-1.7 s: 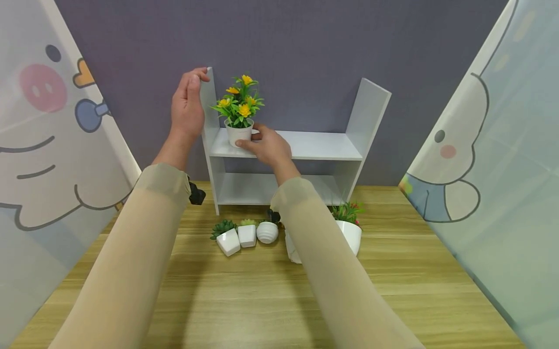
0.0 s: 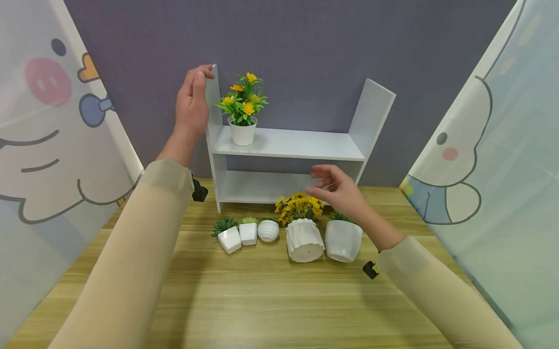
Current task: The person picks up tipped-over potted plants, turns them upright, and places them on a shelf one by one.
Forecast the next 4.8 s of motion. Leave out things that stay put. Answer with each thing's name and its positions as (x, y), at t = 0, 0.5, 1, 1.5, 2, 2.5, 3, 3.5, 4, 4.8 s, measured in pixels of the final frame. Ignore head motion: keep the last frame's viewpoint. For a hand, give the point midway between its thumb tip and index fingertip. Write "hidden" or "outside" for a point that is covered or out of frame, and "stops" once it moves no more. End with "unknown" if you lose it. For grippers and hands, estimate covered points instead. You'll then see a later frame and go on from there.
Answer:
round white pot with pink flowers: (343, 236) (343, 236) (343, 236) (343, 236) (343, 236) (354, 236) (354, 237) (355, 236) (356, 236) (358, 232)
right hand: (310, 180) (342, 210) (373, 227) (373, 251) (361, 248) (355, 244) (352, 241) (351, 243) (354, 245) (360, 241)

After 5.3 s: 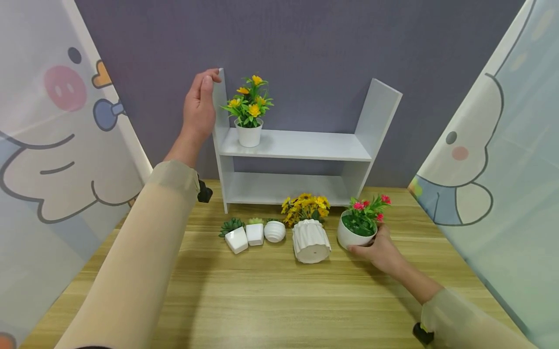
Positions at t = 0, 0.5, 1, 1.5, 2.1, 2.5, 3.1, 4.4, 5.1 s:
round white pot with pink flowers: (359, 225) (357, 221) (356, 221) (356, 221) (357, 221) (357, 213) (350, 188) (316, 131) (303, 123)
right hand: (366, 237) (363, 235) (360, 231) (360, 230) (360, 229) (360, 220) (351, 203) (315, 147) (302, 137)

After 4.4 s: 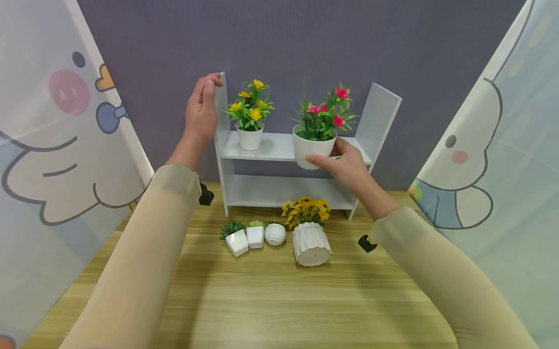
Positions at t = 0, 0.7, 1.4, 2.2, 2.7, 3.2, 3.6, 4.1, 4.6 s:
round white pot with pink flowers: (316, 135) (304, 126) (299, 124) stops
right hand: (315, 150) (303, 140) (298, 137) (295, 136) (295, 136) (300, 133) (319, 138) (333, 180) (344, 217)

